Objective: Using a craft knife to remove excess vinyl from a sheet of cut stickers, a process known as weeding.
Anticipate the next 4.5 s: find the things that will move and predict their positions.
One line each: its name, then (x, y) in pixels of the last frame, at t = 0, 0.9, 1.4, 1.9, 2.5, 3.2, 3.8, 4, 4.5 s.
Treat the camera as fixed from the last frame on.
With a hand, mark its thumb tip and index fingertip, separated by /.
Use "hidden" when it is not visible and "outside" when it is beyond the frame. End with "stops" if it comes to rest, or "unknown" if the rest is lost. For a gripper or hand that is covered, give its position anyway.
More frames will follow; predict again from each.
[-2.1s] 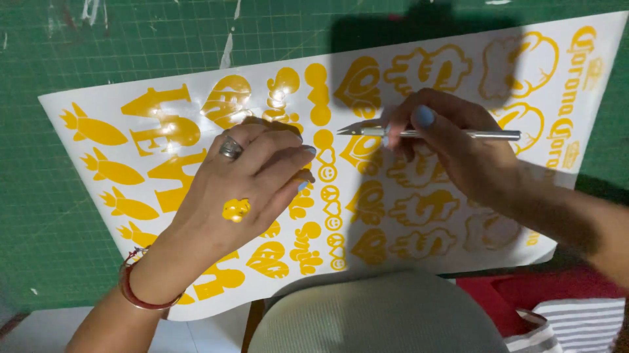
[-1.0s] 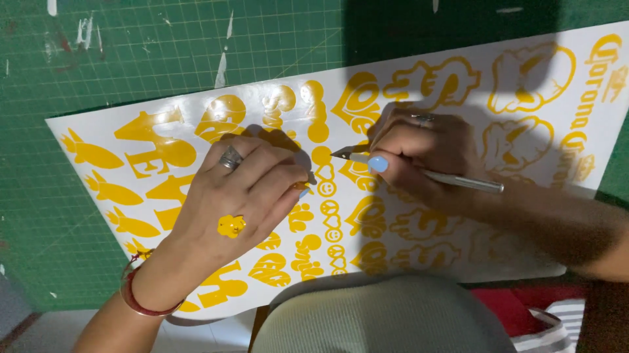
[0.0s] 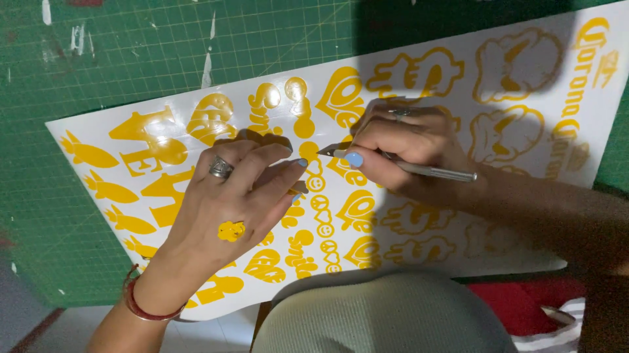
left hand: (295, 187)/(299, 166) (302, 189)/(303, 156) (289, 169)/(300, 154) (269, 154)/(273, 154) (284, 164)/(292, 154) (289, 168)/(301, 153) (287, 170)/(302, 156) (287, 174)/(300, 154) (296, 152)/(294, 153)

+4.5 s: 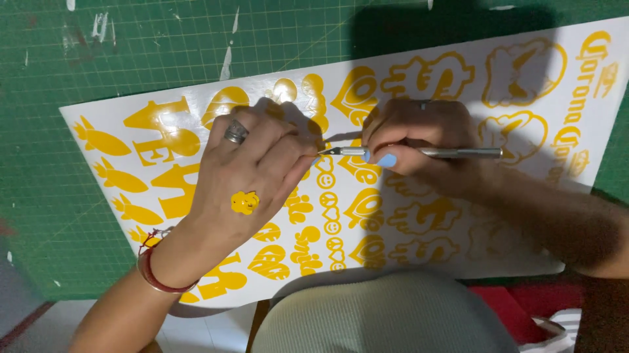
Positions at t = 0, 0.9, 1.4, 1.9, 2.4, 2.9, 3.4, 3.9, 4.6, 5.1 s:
silver craft knife: (413, 152) (397, 162) (400, 164) (404, 161) (398, 163) (401, 160) stops
left hand: (311, 146)/(310, 146) (299, 166)/(300, 159) (295, 162)/(304, 157) (296, 168)/(301, 161) (296, 169)/(299, 163) (298, 165)/(299, 157) (290, 166)/(300, 153) (290, 165)/(302, 152) (291, 158)/(307, 147) (291, 160)/(306, 152)
right hand: (379, 153)/(371, 156) (360, 159)/(358, 158) (364, 159)/(361, 162) (369, 154)/(367, 158) (361, 157)/(361, 159) (368, 154)/(366, 156) (364, 154)/(365, 156) (361, 157)/(360, 157) (362, 157)/(357, 154) (361, 152)/(359, 153)

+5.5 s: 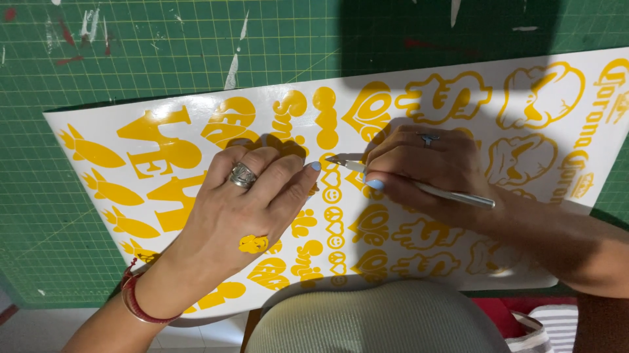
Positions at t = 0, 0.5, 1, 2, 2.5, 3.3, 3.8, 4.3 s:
left hand: (301, 174)/(313, 167) (304, 182)/(314, 177) (304, 180)/(313, 177) (291, 185)/(310, 173) (304, 180)/(303, 185) (303, 181)/(315, 171) (309, 183)/(316, 168) (311, 188)/(313, 172)

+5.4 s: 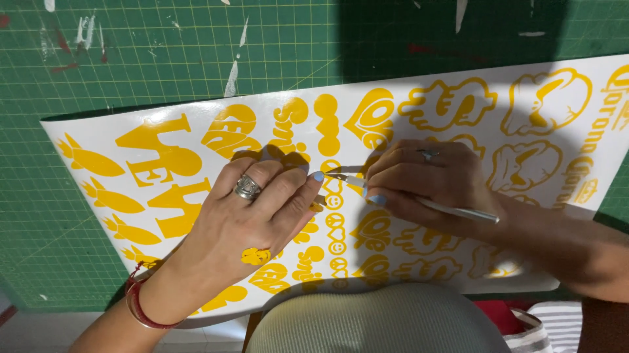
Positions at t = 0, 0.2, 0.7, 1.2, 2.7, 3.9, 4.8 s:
left hand: (314, 199)/(315, 179) (314, 198)/(314, 182) (313, 200)/(316, 180) (313, 201)/(316, 180) (298, 173)/(301, 182) (305, 182)/(313, 178) (299, 179)/(304, 173)
right hand: (373, 195)/(370, 189) (379, 188)/(373, 184) (374, 193)/(369, 186) (375, 190)/(370, 184) (386, 185)/(378, 186) (380, 184)/(369, 185) (383, 192)/(369, 191)

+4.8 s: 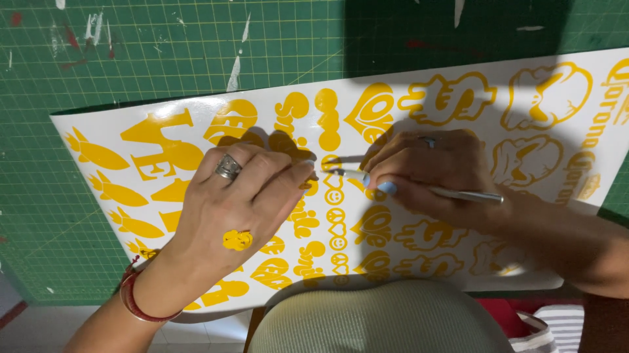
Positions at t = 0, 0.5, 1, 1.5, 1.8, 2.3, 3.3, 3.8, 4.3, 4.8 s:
silver craft knife: (414, 185) (423, 182) (415, 184) (419, 180) (418, 176) (418, 173) (430, 146) (518, 117) (378, 86) (364, 84)
left hand: (299, 172)/(305, 166) (300, 169)/(303, 181) (308, 170)/(309, 169) (307, 174)/(312, 171) (304, 172)/(311, 172) (305, 168)/(312, 168) (301, 185)/(316, 161) (304, 188)/(315, 163) (303, 190)/(312, 168) (296, 185)/(313, 168)
right hand: (382, 183)/(368, 183) (393, 167)/(378, 176) (386, 173)/(373, 177) (389, 165)/(378, 172) (385, 162)/(374, 170) (385, 162)/(373, 168) (399, 165)/(387, 144) (467, 136)/(460, 128) (339, 115)/(351, 125) (333, 111)/(349, 135)

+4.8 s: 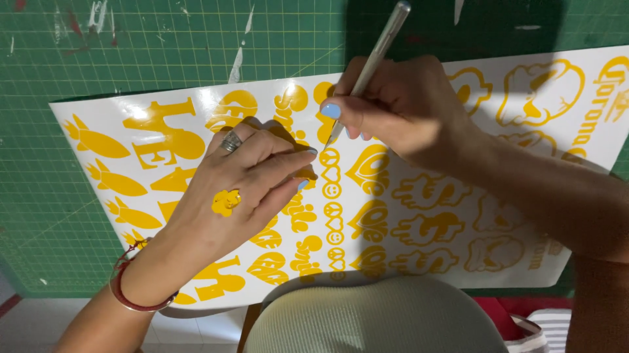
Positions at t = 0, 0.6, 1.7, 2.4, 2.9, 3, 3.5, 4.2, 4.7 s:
silver craft knife: (366, 76) (379, 82) (379, 94) (385, 110) (388, 108) (386, 111) stops
left hand: (297, 176)/(313, 159) (310, 173)/(319, 163) (310, 183)/(318, 165) (308, 191)/(314, 161) (313, 185)/(318, 163) (310, 186)/(319, 161) (308, 188)/(319, 162) (314, 188)/(319, 161) (320, 192)/(321, 161)
right hand: (334, 103)/(349, 127) (341, 111)/(349, 121) (341, 120)/(349, 126) (346, 130)/(355, 127) (350, 126)/(349, 125) (347, 129)/(352, 129) (339, 129)/(347, 132) (342, 133)/(336, 129) (345, 126)/(341, 127)

